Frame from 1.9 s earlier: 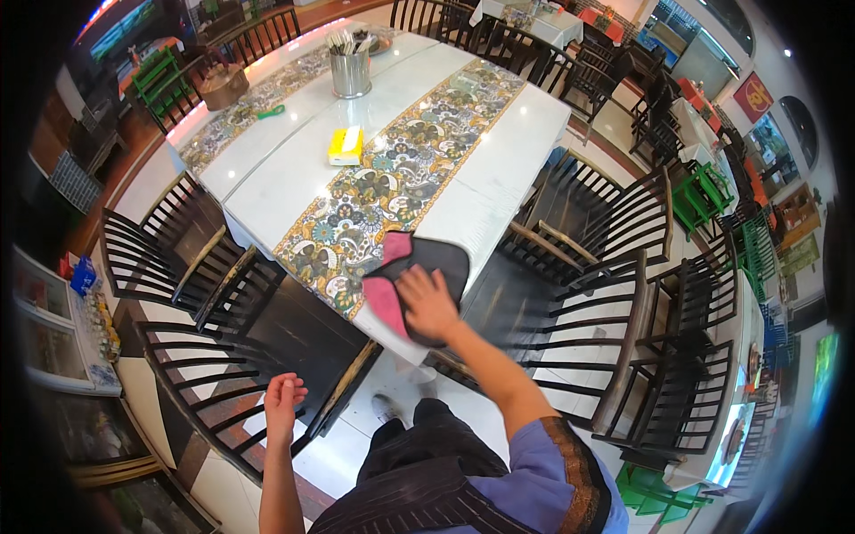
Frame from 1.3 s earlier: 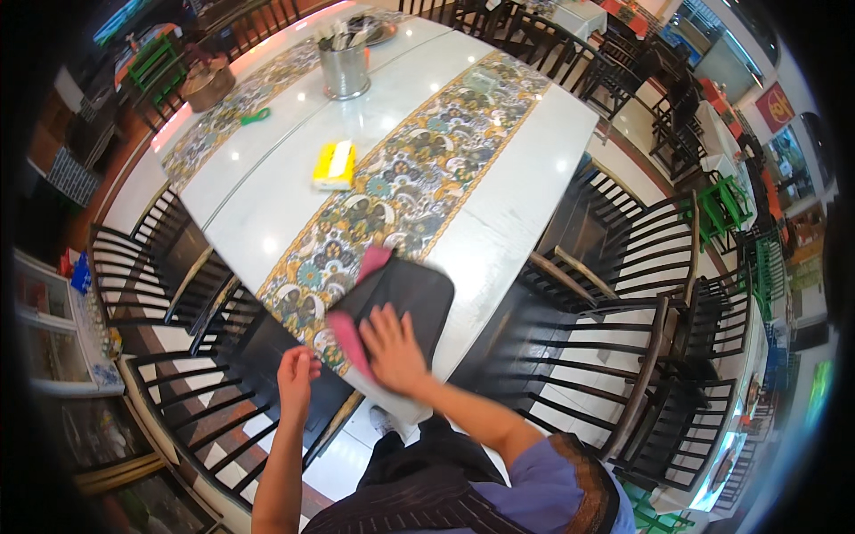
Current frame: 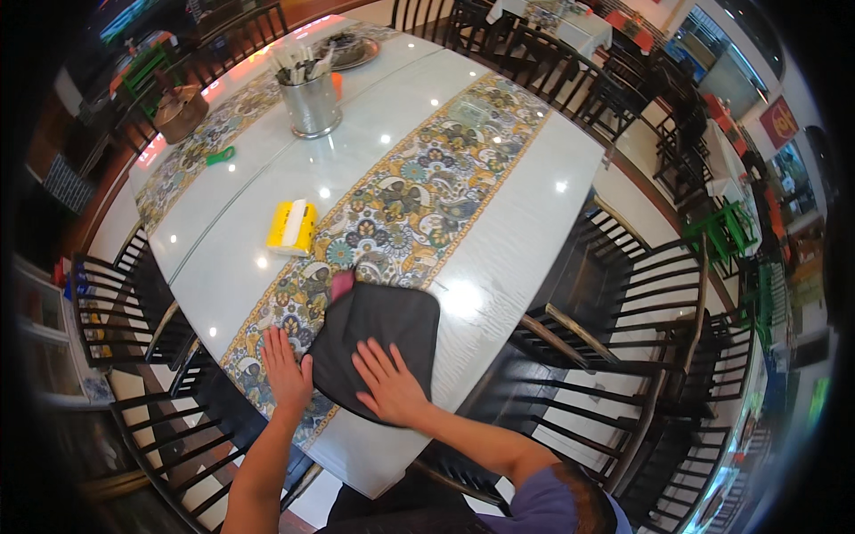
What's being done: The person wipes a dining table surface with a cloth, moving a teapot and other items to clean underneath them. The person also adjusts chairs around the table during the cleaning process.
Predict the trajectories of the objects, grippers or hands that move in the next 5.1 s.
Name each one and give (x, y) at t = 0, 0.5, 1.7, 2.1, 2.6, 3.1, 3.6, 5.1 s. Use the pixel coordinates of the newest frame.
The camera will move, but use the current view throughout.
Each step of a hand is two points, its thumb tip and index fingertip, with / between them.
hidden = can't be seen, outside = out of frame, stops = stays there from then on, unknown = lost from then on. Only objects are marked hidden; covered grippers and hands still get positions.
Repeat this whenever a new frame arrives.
dark gray and pink cloth: (374, 347) (528, 206) (440, 168) (284, 255) (455, 214) (276, 258) (499, 241) (433, 303)
yellow tissue pack: (291, 227) (291, 227) (202, 303) (195, 287) (175, 302) (218, 216) (330, 170) (362, 160)
left hand: (308, 359)/(281, 331) (310, 368)/(285, 339) (217, 325)/(186, 305) (210, 311)/(186, 294) (185, 323)/(161, 307) (225, 243)/(199, 218) (335, 196)/(305, 166) (191, 493)/(171, 468)
right hand: (359, 397)/(357, 358) (507, 205)/(535, 197) (405, 164)/(435, 153) (269, 298)/(275, 262) (432, 219)/(460, 196) (261, 291)/(259, 257) (483, 250)/(506, 231) (415, 317)/(428, 288)

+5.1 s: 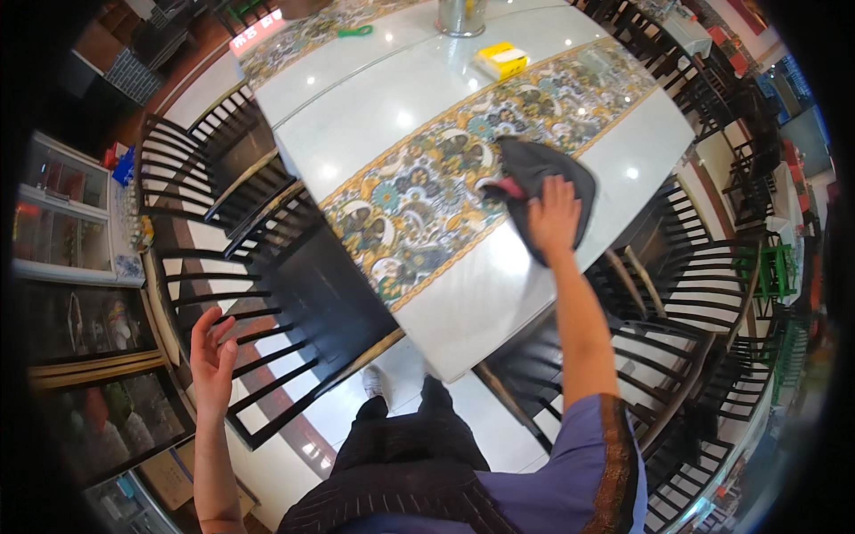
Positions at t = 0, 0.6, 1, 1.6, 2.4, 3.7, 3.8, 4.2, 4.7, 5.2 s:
dark gray and pink cloth: (544, 194) (466, 259) (427, 220) (326, 115) (346, 98) (292, 66) (300, 70) (294, 70) (265, 47) (283, 76)
left hand: (230, 343)/(214, 310) (147, 381)/(144, 365) (110, 357)/(111, 347) (95, 237)/(100, 233) (121, 146)/(126, 146) (111, 122)/(113, 122) (104, 125)/(106, 125) (130, 84)/(132, 85) (199, 20)/(200, 22) (253, 8)/(258, 8)
right hand: (525, 203)/(541, 180) (433, 252)/(468, 242) (400, 217)/(435, 202) (299, 117)/(327, 104) (323, 93)/(352, 87) (281, 71)/(299, 63) (289, 71)/(308, 67) (290, 66)/(302, 66) (254, 49)/(266, 45) (289, 65)/(292, 75)

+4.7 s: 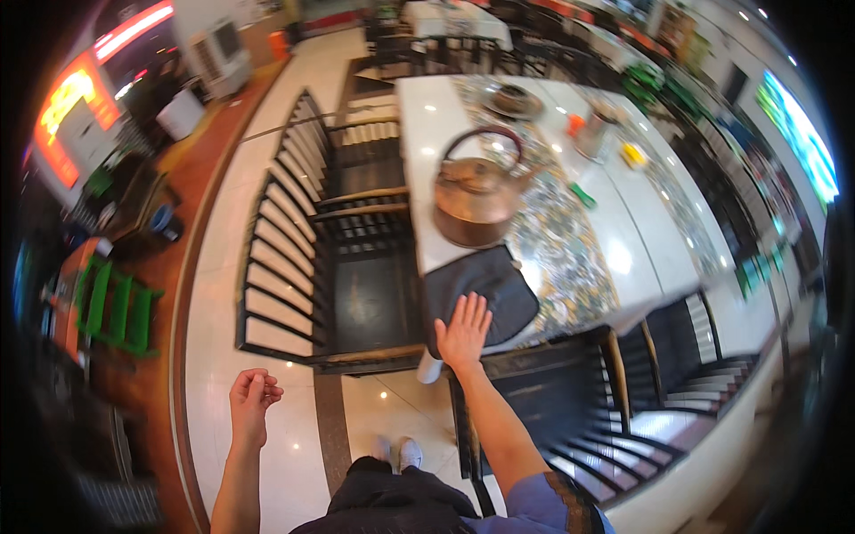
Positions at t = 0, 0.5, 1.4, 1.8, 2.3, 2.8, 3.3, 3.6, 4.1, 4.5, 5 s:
dark gray and pink cloth: (478, 299) (574, 290) (604, 205) (550, 179) (604, 225) (539, 204) (637, 294) (601, 229) (551, 199) (570, 271) (537, 285)
green bottle opener: (583, 196) (583, 196) (627, 189) (633, 193) stops
left hand: (258, 374)/(265, 374) (393, 267)/(394, 262) (421, 278)/(404, 248) (418, 276)/(409, 251) (431, 276)/(409, 244) (416, 272)/(408, 251) (426, 265)/(417, 247) (423, 277)/(414, 249) (427, 272)/(416, 245) (449, 241)/(414, 192) (485, 151)/(474, 156)
right hand: (442, 321)/(472, 298) (554, 281)/(583, 279) (586, 189)/(606, 190) (531, 184)/(538, 172) (579, 219)/(602, 212) (529, 214)/(539, 199) (613, 288)/(634, 285) (581, 219)/(605, 212) (529, 208)/(535, 195) (543, 288)/(554, 272) (510, 308)/(514, 285)

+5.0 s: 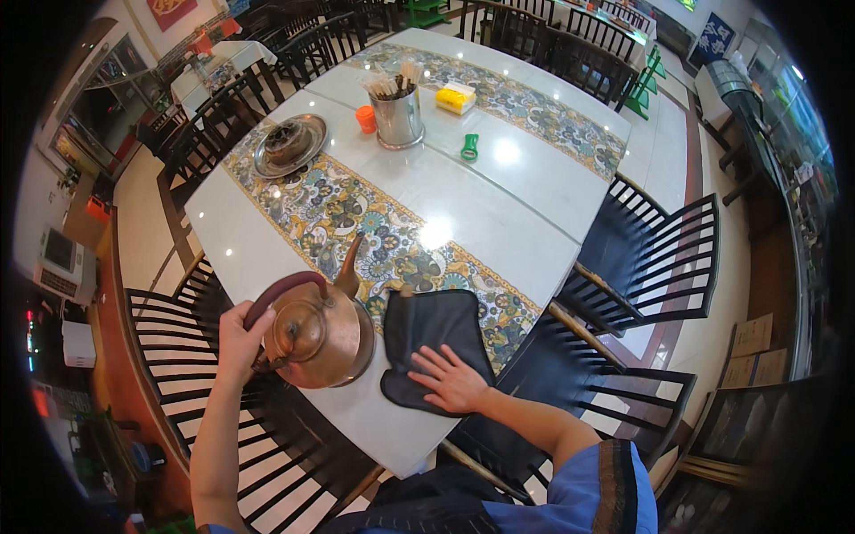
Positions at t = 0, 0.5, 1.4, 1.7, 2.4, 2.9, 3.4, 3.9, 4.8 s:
dark gray and pink cloth: (434, 350) (429, 350) (444, 331) (367, 288) (319, 317) (435, 320) (272, 277) (356, 399) (464, 344)
copper teapot: (318, 335) (369, 227) (434, 205) stops
left hand: (271, 311)/(268, 322) (341, 156)/(339, 175) (375, 218)/(356, 198) (328, 374)/(304, 358) (323, 373)/(301, 360) (332, 371)/(312, 360) (325, 378)/(306, 366) (317, 420)/(312, 414) (304, 510)/(307, 504)
right hand: (427, 394)/(413, 370) (419, 399)/(405, 375) (423, 374)/(429, 341) (342, 318)/(346, 284) (316, 351)/(307, 327) (400, 333)/(415, 303) (254, 304)/(253, 277) (358, 440)/(341, 421) (438, 358)/(453, 332)

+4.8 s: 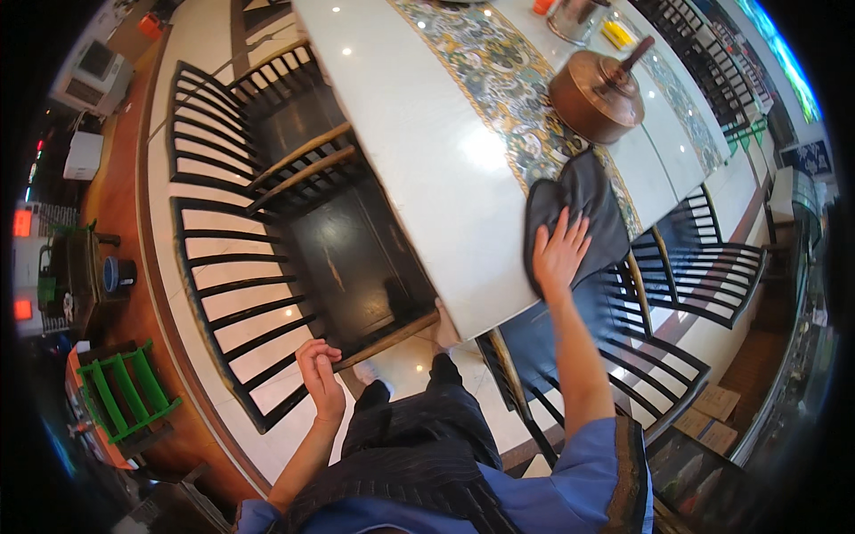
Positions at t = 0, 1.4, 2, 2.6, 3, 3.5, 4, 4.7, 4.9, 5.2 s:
dark gray and pink cloth: (576, 224) (491, 216) (451, 121) (378, 36) (372, 33) (341, 3) (356, 17) (410, 102) (439, 142) (516, 108)
left hand: (319, 355)/(325, 347) (140, 217)/(154, 221) (120, 203)/(126, 209) (152, 61)/(156, 67) (187, 27)/(188, 34) outside outside outside outside outside
right hand: (544, 227)/(570, 208) (464, 203)/(501, 199) (431, 98)/(463, 100) (360, 37)/(383, 28) (365, 24)/(385, 23) (322, 2)/outside (349, 23)/(361, 26) (412, 98)/(420, 106) (445, 136)/(445, 148) (533, 90)/(531, 111)

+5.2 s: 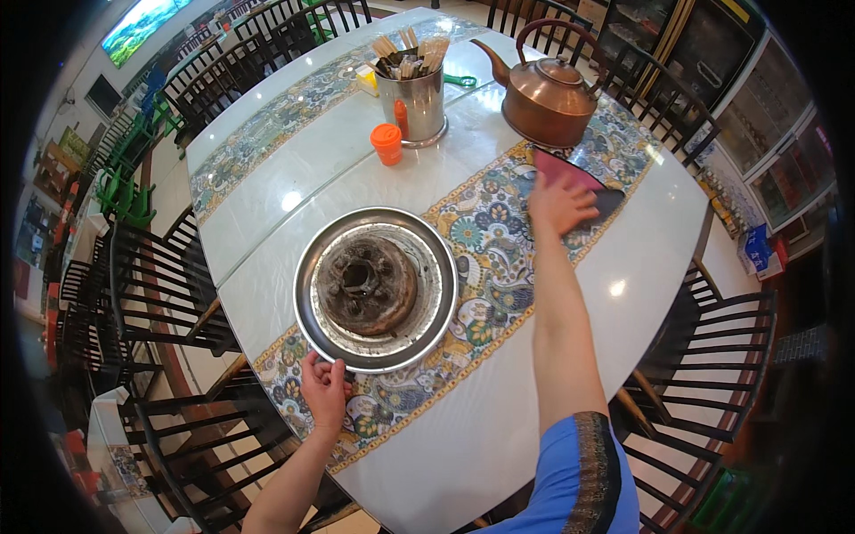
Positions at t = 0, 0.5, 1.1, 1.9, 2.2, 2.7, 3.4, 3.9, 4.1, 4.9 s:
dark gray and pink cloth: (574, 190) (533, 244) (443, 180) (464, 390) (469, 391) (486, 375) (367, 214) (368, 379) (532, 395) (554, 341)
round metal tray with burner: (374, 288) (371, 285) (372, 287) (372, 285) (423, 246) (468, 189) stops
left hand: (337, 362)/(319, 352) (337, 361)/(318, 351) (338, 361)/(319, 351) (336, 328)/(328, 331) (389, 290)/(377, 291) (402, 253)/(410, 258) (315, 380)/(291, 355) (303, 367)/(286, 352) (309, 367)/(291, 352) (295, 359)/(284, 345)
right hand: (542, 174)/(567, 177) (526, 264)/(531, 243) (442, 197)/(440, 182) (452, 426)/(448, 404) (455, 430)/(453, 407) (468, 412)/(472, 387) (342, 224)/(356, 199) (372, 409)/(360, 384) (508, 410)/(516, 385) (521, 358)/(533, 335)

